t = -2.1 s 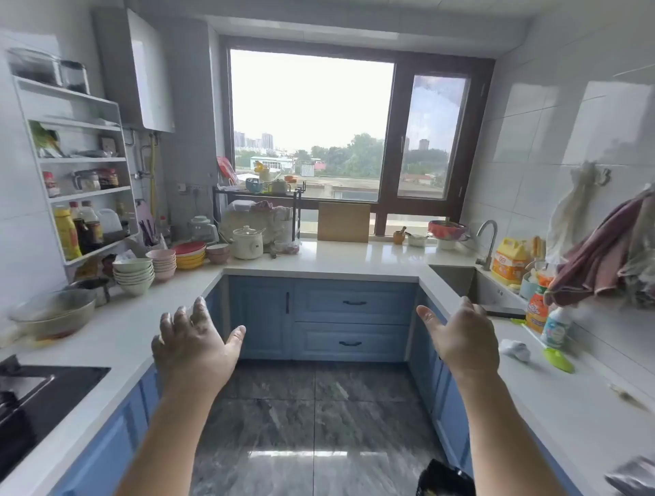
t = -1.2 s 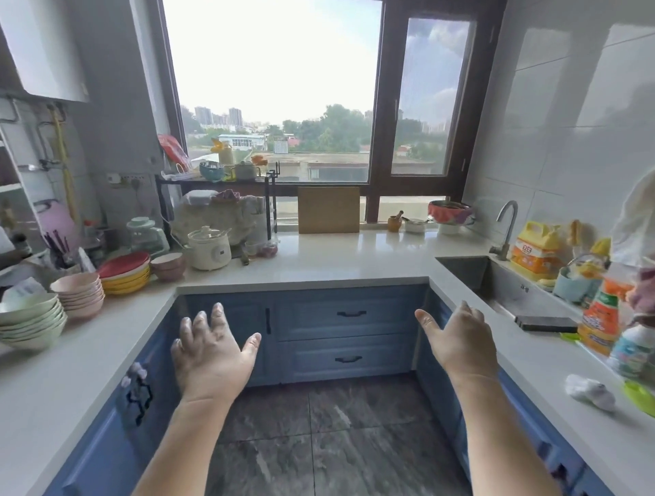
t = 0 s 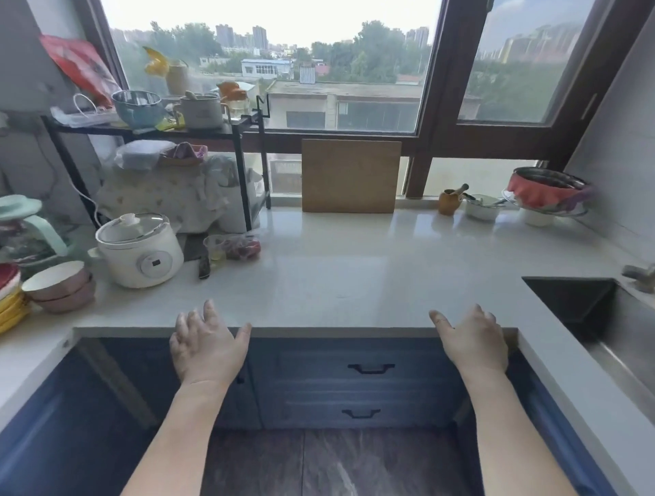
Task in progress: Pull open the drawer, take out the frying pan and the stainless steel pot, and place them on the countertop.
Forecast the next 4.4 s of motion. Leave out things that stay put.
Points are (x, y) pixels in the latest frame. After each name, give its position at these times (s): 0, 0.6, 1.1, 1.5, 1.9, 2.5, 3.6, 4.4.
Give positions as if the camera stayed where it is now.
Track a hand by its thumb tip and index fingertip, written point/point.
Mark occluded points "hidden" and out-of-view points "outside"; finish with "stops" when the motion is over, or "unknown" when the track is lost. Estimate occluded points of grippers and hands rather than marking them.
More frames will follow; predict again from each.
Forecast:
blue drawer with wire rack: (368, 366) (368, 366) (368, 366) (369, 371) (372, 379) (371, 384) (372, 420) (374, 448)
left hand: (244, 318)/(201, 297) (293, 331)/(266, 315) (316, 368)/(293, 360) (314, 377)/(293, 367) (317, 365)/(297, 357) (308, 357)/(282, 356) (314, 422)/(262, 424) (308, 479)/(253, 472)
right hand: (436, 311)/(469, 318) (400, 344)/(427, 350) (364, 365)/(382, 358) (356, 375)/(369, 365) (357, 387)/(370, 377) (357, 389)/(372, 378) (450, 416)/(501, 411) (468, 468)/(524, 461)

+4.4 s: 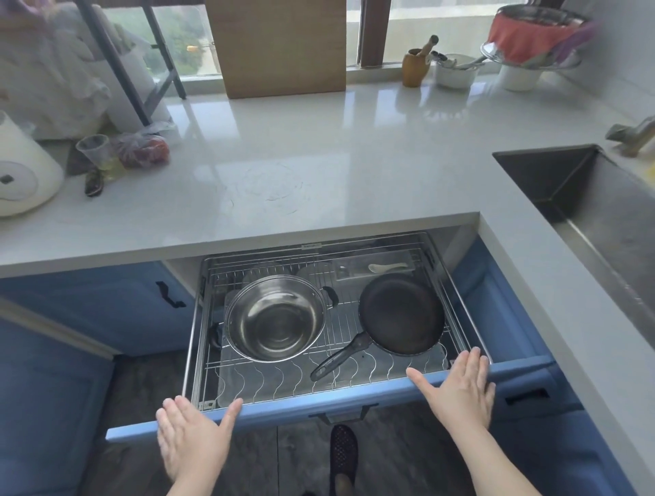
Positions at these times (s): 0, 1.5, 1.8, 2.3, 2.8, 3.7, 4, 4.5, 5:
blue drawer with wire rack: (333, 348) (354, 343) stops
black frying pan: (400, 314) (403, 307) (402, 311) (401, 311) (401, 309) (404, 304) (439, 252) (413, 180) (407, 178)
left hand: (236, 399)/(173, 401) (376, 338)/(358, 287) (370, 339)/(358, 287) (378, 339)/(363, 286) (379, 332)/(367, 281) (367, 329)/(360, 264) (396, 280)/(388, 212) (379, 195)/(376, 148) (377, 185)/(375, 148)
right hand: (410, 365)/(471, 349) (433, 350)/(450, 304) (431, 350)/(450, 305) (427, 351)/(444, 299) (435, 347)/(440, 296) (452, 349)/(455, 284) (493, 302)/(491, 230) (453, 207)/(459, 164) (443, 197)/(450, 158)

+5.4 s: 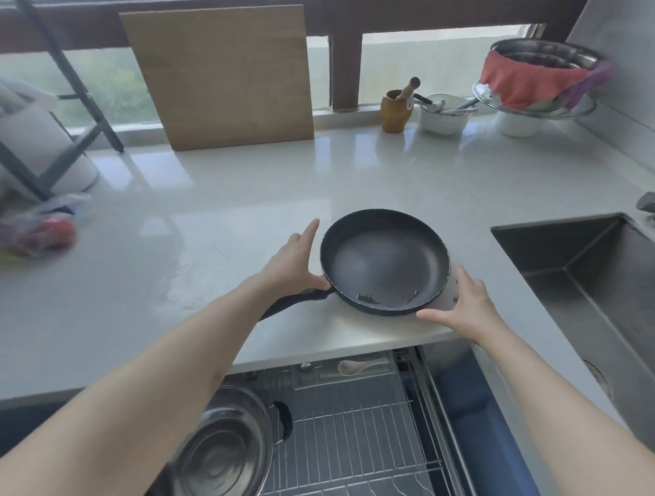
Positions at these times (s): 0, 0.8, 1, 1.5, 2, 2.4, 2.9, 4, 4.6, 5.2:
stainless steel pot: (220, 450) (220, 450) (220, 450) (204, 466) (218, 467) outside outside (170, 263) (165, 257) (165, 257)
left hand: (331, 285)/(316, 219) outside/(103, 467) outside/(118, 455) outside/(131, 450) outside/(146, 447) outside/(82, 453) outside (84, 311)/(78, 243) outside outside
right hand: (415, 315)/(447, 261) outside/(295, 408) (270, 492)/(272, 399) (264, 477)/(261, 395) (277, 492)/(268, 397) outside/(250, 403) outside/(49, 450) (209, 271)/(231, 210) (316, 443)/(390, 379) outside

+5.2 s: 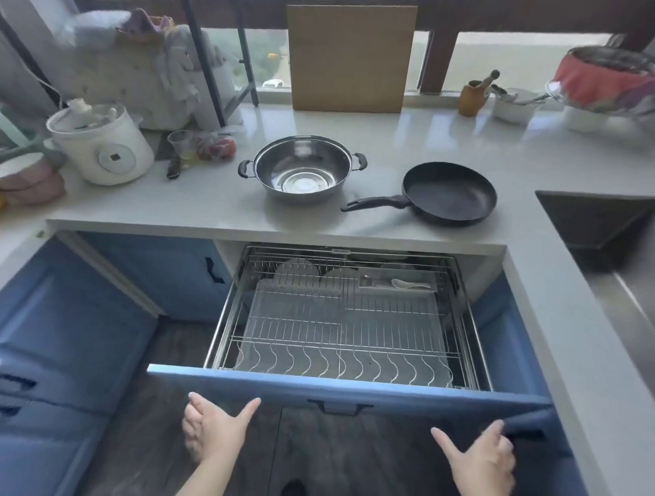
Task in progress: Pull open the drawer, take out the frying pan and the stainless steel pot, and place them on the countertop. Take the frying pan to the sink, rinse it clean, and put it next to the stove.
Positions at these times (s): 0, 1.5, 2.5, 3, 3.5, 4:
blue drawer with wire rack: (346, 343) (349, 310) (346, 265) (418, 223) hidden hidden
left hand: (258, 400)/(189, 399) (288, 288)/(236, 285) (324, 260)/(299, 246) (427, 204)/(424, 168) (417, 203)/(414, 163) (422, 199)/(436, 161)
right hand: (428, 435)/(496, 429) (412, 297)/(469, 298) (416, 269)/(454, 260) (474, 245)/(520, 227) (483, 218)/(509, 184) (484, 212)/(500, 173)

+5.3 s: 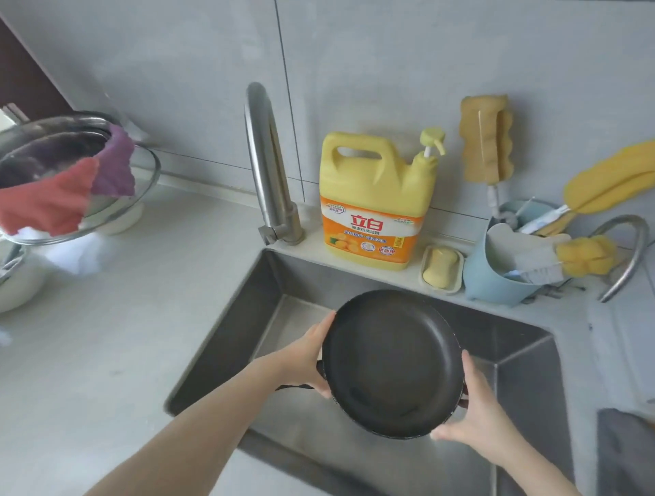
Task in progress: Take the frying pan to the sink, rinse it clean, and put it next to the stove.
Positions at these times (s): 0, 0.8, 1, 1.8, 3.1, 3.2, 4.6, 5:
black frying pan: (392, 363) (362, 376) (353, 377) (349, 374) (349, 373) (349, 374) (341, 356) (318, 316)
left hand: (332, 395)/(343, 308) (312, 406)/(323, 336) (305, 407)/(312, 339) (283, 235)/(267, 242) (288, 282)/(272, 275) (306, 355)/(286, 326) (276, 381)/(294, 304) (256, 366)/(254, 272)
right hand: (430, 442)/(458, 347) (388, 434)/(417, 359) (378, 431)/(408, 359) (374, 423)/(404, 357) (376, 420)/(405, 354) (377, 419)/(404, 354) (386, 421)/(396, 341) (357, 386)/(392, 292)

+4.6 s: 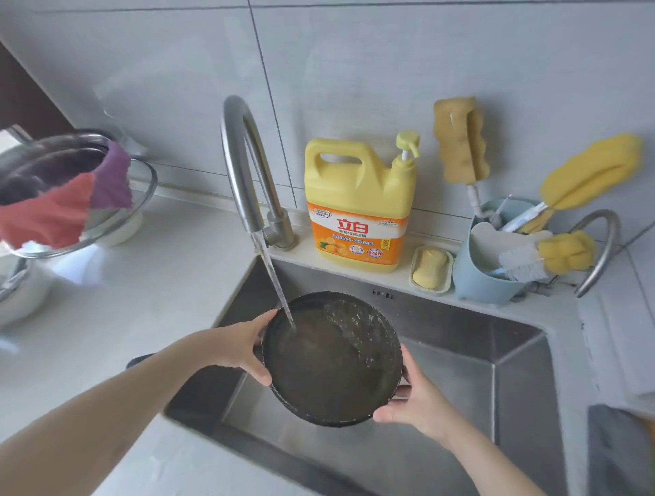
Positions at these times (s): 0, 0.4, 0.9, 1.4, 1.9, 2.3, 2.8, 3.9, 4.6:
black frying pan: (332, 358) (305, 319) (308, 342) (346, 313) (419, 299) (430, 287) (309, 333) (305, 354) (367, 302)
left hand: (266, 384)/(285, 308) (245, 369)/(244, 277) (240, 387)/(249, 294) (292, 352)/(259, 276) (342, 353)/(306, 282) (345, 341)/(302, 271) (248, 385)/(243, 293) (233, 393)/(253, 302) (307, 349)/(269, 266)
right hand: (376, 421)/(386, 342) (343, 386)/(378, 293) (356, 417)/(378, 316) (378, 381)/(433, 296) (451, 367)/(516, 297) (471, 368)/(540, 287) (351, 399)/(384, 295) (359, 424)/(367, 323) (412, 369)/(471, 291)

